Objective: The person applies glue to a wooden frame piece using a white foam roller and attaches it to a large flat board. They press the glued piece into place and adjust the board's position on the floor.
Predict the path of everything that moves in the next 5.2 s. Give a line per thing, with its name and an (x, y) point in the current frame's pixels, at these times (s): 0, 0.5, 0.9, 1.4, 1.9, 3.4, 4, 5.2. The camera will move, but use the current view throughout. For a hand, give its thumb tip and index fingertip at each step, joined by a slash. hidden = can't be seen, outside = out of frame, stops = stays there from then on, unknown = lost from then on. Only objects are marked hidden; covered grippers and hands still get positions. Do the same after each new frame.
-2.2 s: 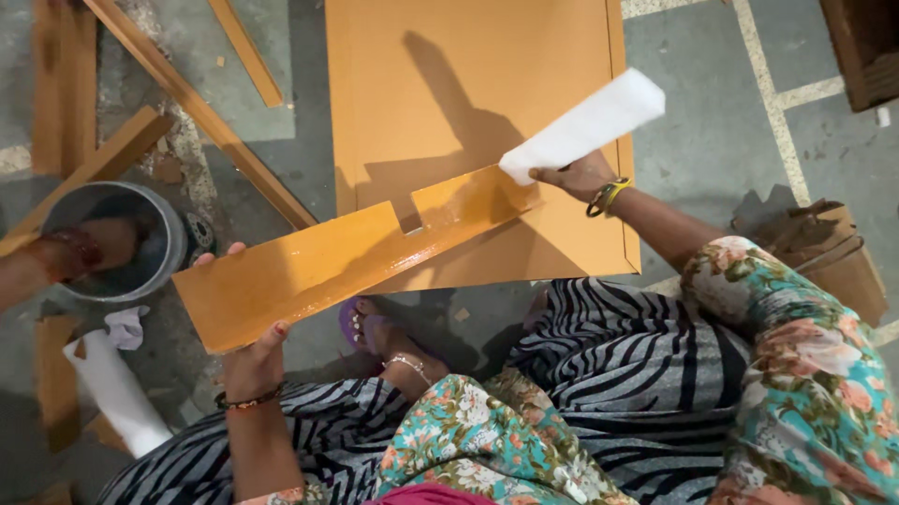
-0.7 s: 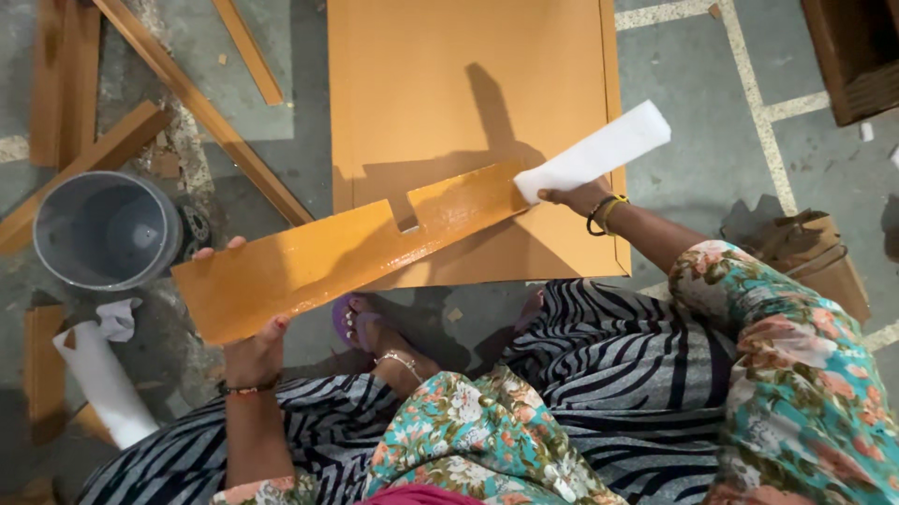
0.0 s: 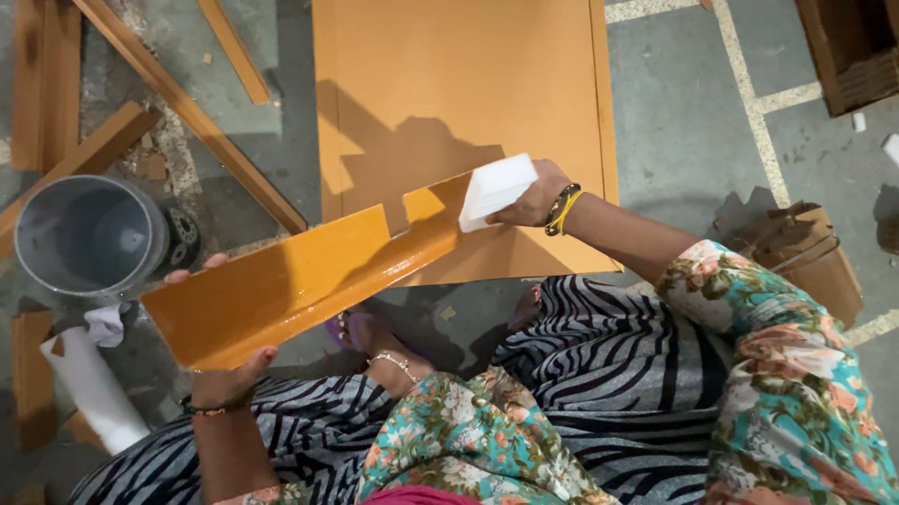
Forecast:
notched orange-brown frame piece: (337, 267) (338, 265) (332, 263) outside (128, 174) (486, 263) (419, 223) (422, 239)
white foam roller: (497, 189) (459, 179) (478, 181) (373, 157) (258, 274) (243, 322) stops
left hand: (274, 347)/(194, 272) (274, 344)/(193, 268) (244, 335)/(169, 267) outside (24, 398)/outside (452, 304)/(439, 279) (331, 251)/(333, 250) (339, 276)/(341, 251)
right hand: (492, 216)/(487, 195) (507, 206)/(488, 180) (523, 194)/(522, 175) (378, 211)/(371, 198) (282, 264)/(266, 246) (448, 314)/(455, 264) (441, 255)/(407, 221) (492, 238)/(467, 212)

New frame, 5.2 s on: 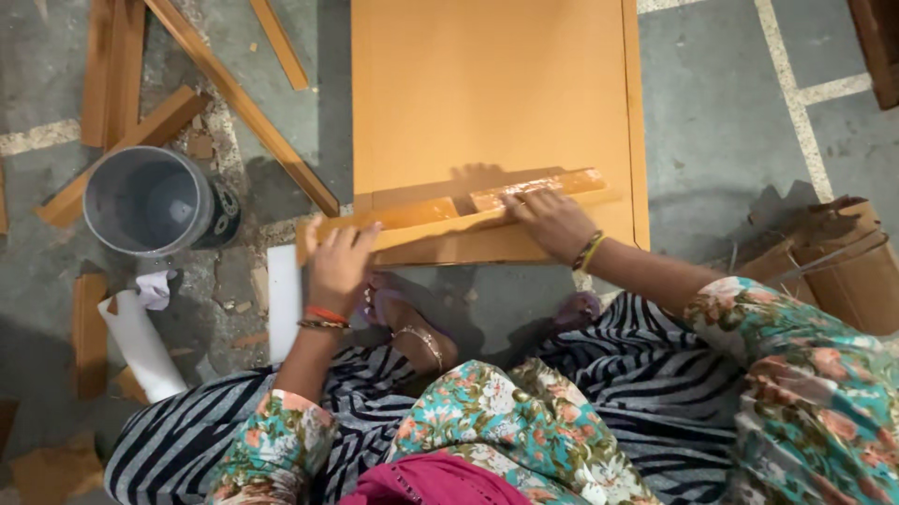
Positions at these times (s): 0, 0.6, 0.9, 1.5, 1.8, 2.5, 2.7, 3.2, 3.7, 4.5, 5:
notched orange-brown frame piece: (457, 219) (446, 218) (447, 213) (454, 219) (459, 221) (450, 217) (441, 220) (436, 214) (437, 214) (440, 217) (459, 216)
left hand: (374, 251)/(377, 226) (443, 260)/(423, 190) (464, 250)/(443, 184) (469, 246)/(450, 189) (473, 249)/(454, 192) (461, 207)/(445, 185) (450, 208)/(434, 189) (446, 213)/(430, 191) (443, 201)/(439, 182) (393, 172)/(385, 162) (396, 201)/(383, 178)
right hand: (526, 222)/(503, 193) (497, 228)/(499, 170) (461, 204)/(474, 176) (465, 203)/(475, 193) (470, 203)/(477, 196) (501, 181)/(499, 174) (514, 195)/(518, 181) (508, 184)/(515, 178) (505, 184)/(514, 180) (411, 188)/(427, 167) (414, 192)/(427, 165)

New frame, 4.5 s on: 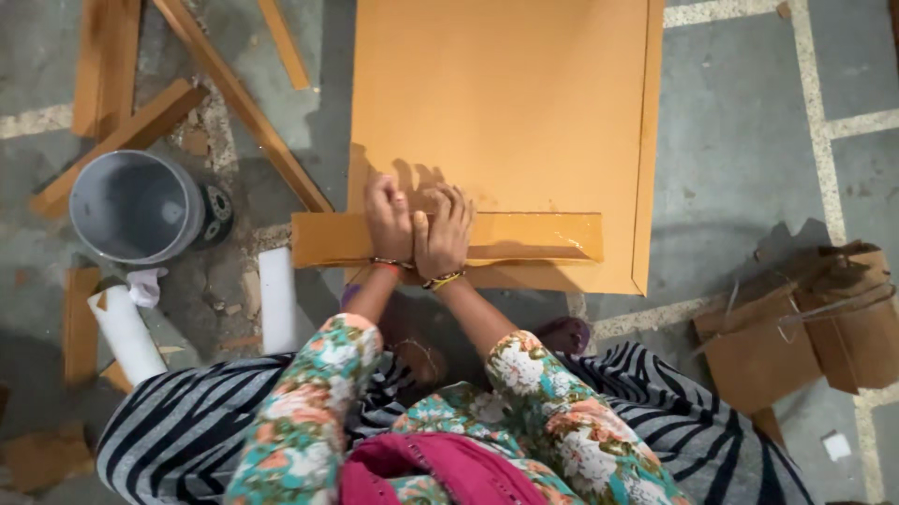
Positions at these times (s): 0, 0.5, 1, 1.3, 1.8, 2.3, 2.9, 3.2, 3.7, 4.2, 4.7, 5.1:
notched orange-brown frame piece: (447, 238) (467, 237) (470, 245) (465, 247) (457, 238) (459, 230) (458, 227) (456, 245) (460, 235) (462, 224) (463, 239) (500, 280)
left hand: (400, 191)/(393, 179) (402, 219)/(390, 195) (407, 222)/(392, 188) (396, 221)/(377, 192) (375, 212)/(361, 198) (360, 201)/(360, 196) (331, 262)/(279, 235) (367, 238)/(335, 201) (370, 216)/(350, 194) (377, 201)/(356, 183) (395, 213)/(362, 206) (414, 219)/(411, 206)
right hand: (418, 211)/(435, 189) (421, 210)/(436, 182) (424, 229)/(433, 204) (427, 234)/(434, 199) (452, 224)/(453, 196) (444, 220)/(455, 189) (595, 246)/(600, 215) (558, 235)/(568, 199) (530, 211)/(544, 179) (526, 205)/(533, 184) (535, 281)/(530, 221) (561, 296)/(543, 264)

